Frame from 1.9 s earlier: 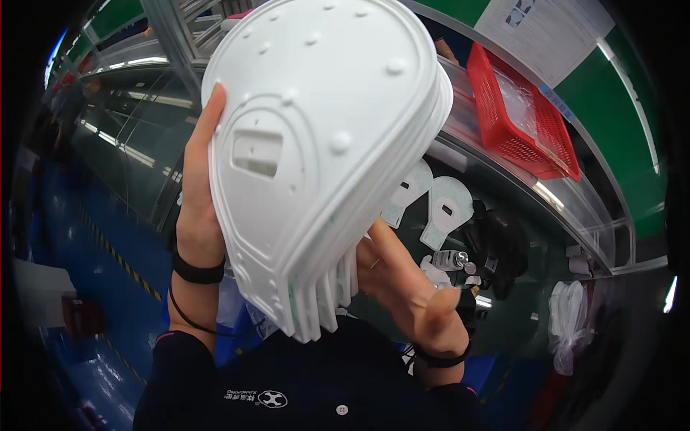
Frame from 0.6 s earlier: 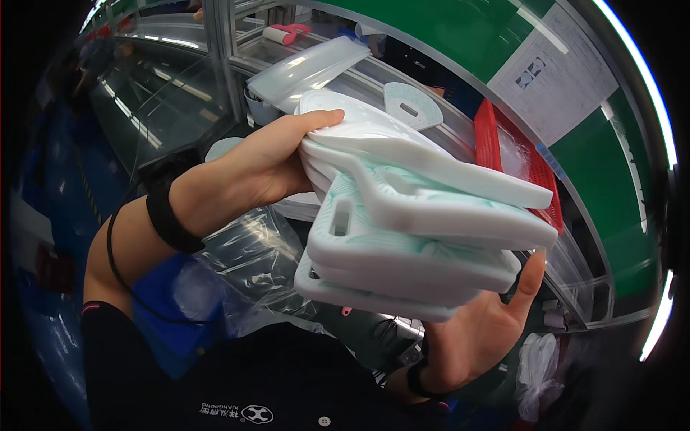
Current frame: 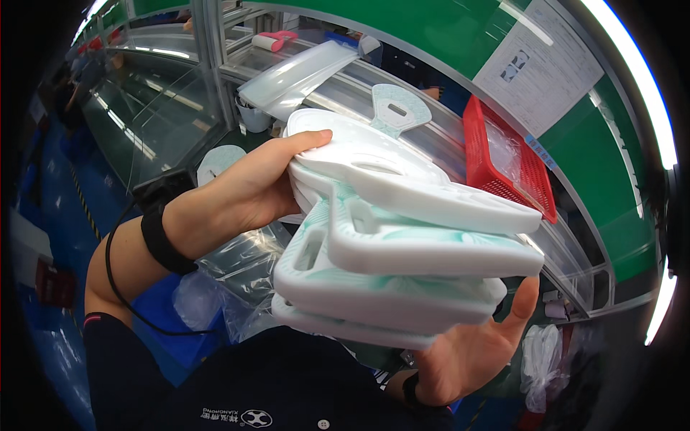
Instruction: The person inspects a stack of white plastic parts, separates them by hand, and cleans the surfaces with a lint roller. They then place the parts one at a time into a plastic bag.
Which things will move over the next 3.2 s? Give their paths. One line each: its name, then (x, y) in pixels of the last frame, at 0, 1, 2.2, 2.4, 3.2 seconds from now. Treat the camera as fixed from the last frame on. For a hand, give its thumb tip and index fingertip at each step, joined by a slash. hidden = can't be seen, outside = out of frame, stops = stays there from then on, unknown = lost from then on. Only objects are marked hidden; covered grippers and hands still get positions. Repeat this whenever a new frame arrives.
stack of white plastic parts: (404, 226) (381, 223) (397, 198) (400, 195) (432, 197)
left hand: (329, 136)/(338, 152) (376, 112)/(360, 118) (251, 220)/(327, 121) (272, 279)/(329, 165) (377, 316)/(355, 205)
right hand: (542, 282)/(453, 227) (475, 251)/(412, 217) (395, 295)/(375, 264) (395, 291)/(377, 260) (394, 283)/(383, 250)

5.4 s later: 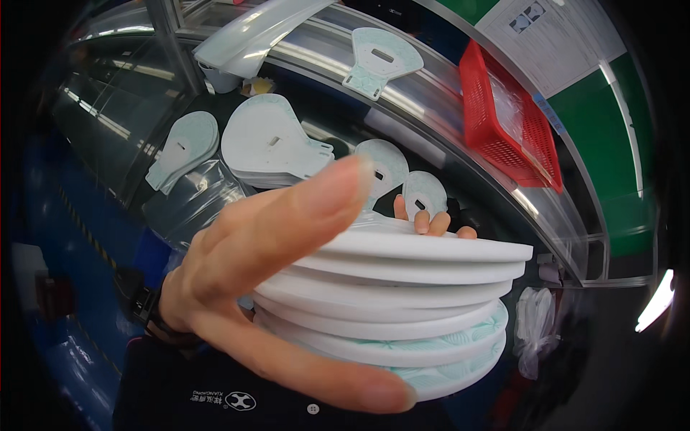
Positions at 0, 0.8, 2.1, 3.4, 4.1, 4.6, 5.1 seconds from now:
stack of white plastic parts: (394, 302) (405, 324) (364, 230) (302, 289) (252, 274) hidden hidden
clear plastic bag: (194, 205) (194, 205) (212, 242) (242, 291) (213, 286) (214, 291) (237, 259)
left hand: (385, 333)/(442, 396) (351, 390)/(308, 387) (246, 241)/(236, 227) (236, 215)/(229, 219) (279, 332)/(268, 304) (288, 369)/(268, 341) (216, 276)/(219, 273)
right hand: (462, 273)/(465, 242) (472, 293)/(466, 242) (418, 240)/(402, 227) (317, 274)/(327, 228) (270, 255)/(263, 231) unknown

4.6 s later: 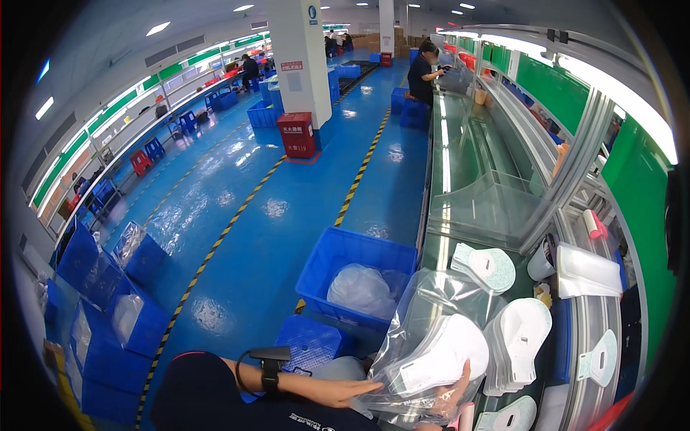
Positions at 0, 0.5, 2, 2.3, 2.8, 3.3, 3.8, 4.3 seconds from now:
stack of white plastic parts: hidden hidden (442, 334) (449, 317) (454, 309) (452, 300) stops
clear plastic bag: (431, 339) (430, 345) (433, 345) (436, 338) (426, 343) (425, 339) (444, 327) (444, 336)
left hand: (352, 404)/(379, 386) (408, 330)/(407, 331) (411, 407)/(435, 397) (419, 418)/(439, 411) (377, 362)/(373, 346) (373, 366)/(371, 349) (436, 366)/(459, 349) (447, 363)/(460, 362)

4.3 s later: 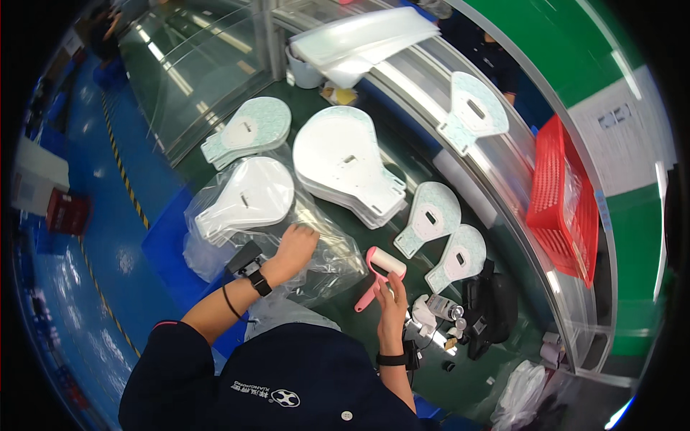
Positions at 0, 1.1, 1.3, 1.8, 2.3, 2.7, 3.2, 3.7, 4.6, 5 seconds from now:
left hand: (310, 247)/(319, 233) (372, 190)/(380, 165) (372, 192)/(377, 175) (380, 199)/(386, 177) (351, 171)/(366, 143) (378, 197)/(387, 180) (369, 191)/(386, 176) (376, 197)/(390, 181) (373, 197)/(390, 186) (375, 203)/(390, 191)
right hand: (385, 286)/(394, 273) (378, 224)/(402, 193) (394, 200)/(403, 184) (398, 203)/(402, 188) (363, 216)/(398, 192) (364, 217)/(397, 192) stops

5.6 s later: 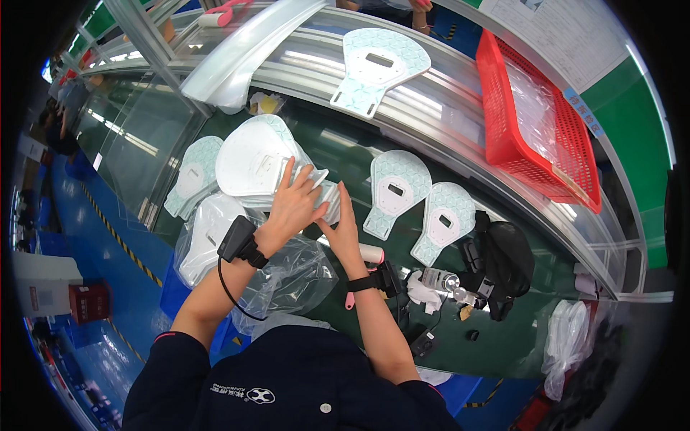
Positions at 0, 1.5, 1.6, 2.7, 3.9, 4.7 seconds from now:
stack of white plastic parts: (267, 164) (262, 162) (261, 162) (253, 199) (354, 289) (402, 373)
left hand: (318, 201)/(320, 187) (314, 198)/(315, 185) (312, 200)/(312, 187) (222, 196)/(232, 181) (215, 342)/(188, 173) (328, 399)/(286, 348)
right hand: (319, 219)/(343, 184) (344, 182)/(322, 183) (344, 180)/(322, 182) (344, 212)/(317, 203) (490, 284)/(494, 218) (530, 289)/(526, 261)

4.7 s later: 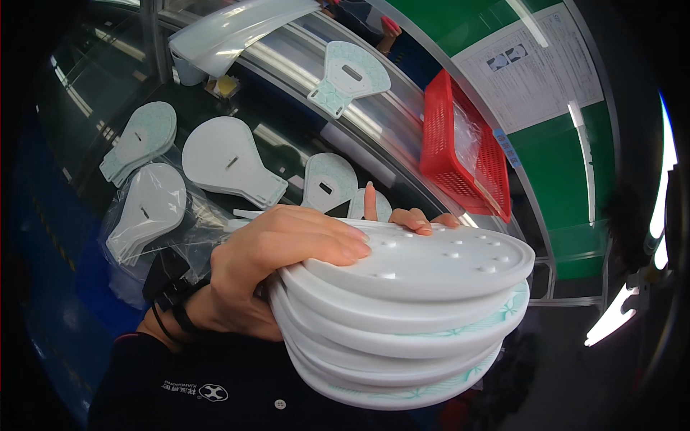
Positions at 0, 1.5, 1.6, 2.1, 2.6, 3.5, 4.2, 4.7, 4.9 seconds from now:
stack of white plastic parts: (394, 302) (337, 345) (334, 352) (327, 363) (338, 368) (240, 370) (268, 352) (271, 365) (267, 371)
pink lint roller: (309, 243) (309, 243) (309, 243) (309, 243) (309, 243) (310, 244) (419, 351) (437, 325) (353, 251)
left hand: (347, 328)/(349, 254) (308, 348)/(294, 329) (307, 356)/(292, 334) (305, 366)/(295, 348) (295, 360)/(332, 352) (223, 364)/(219, 356) (257, 352)/(277, 332) (238, 356)/(240, 325) (226, 357)/(206, 314)
right hand: (464, 252)/(465, 226) (403, 381)/(431, 360) (399, 382)/(429, 356) (391, 377)/(428, 358) (403, 406)/(452, 373) (323, 266)/(311, 272) (446, 393)/(444, 348) (472, 340)/(440, 322) (376, 279)/(358, 291)

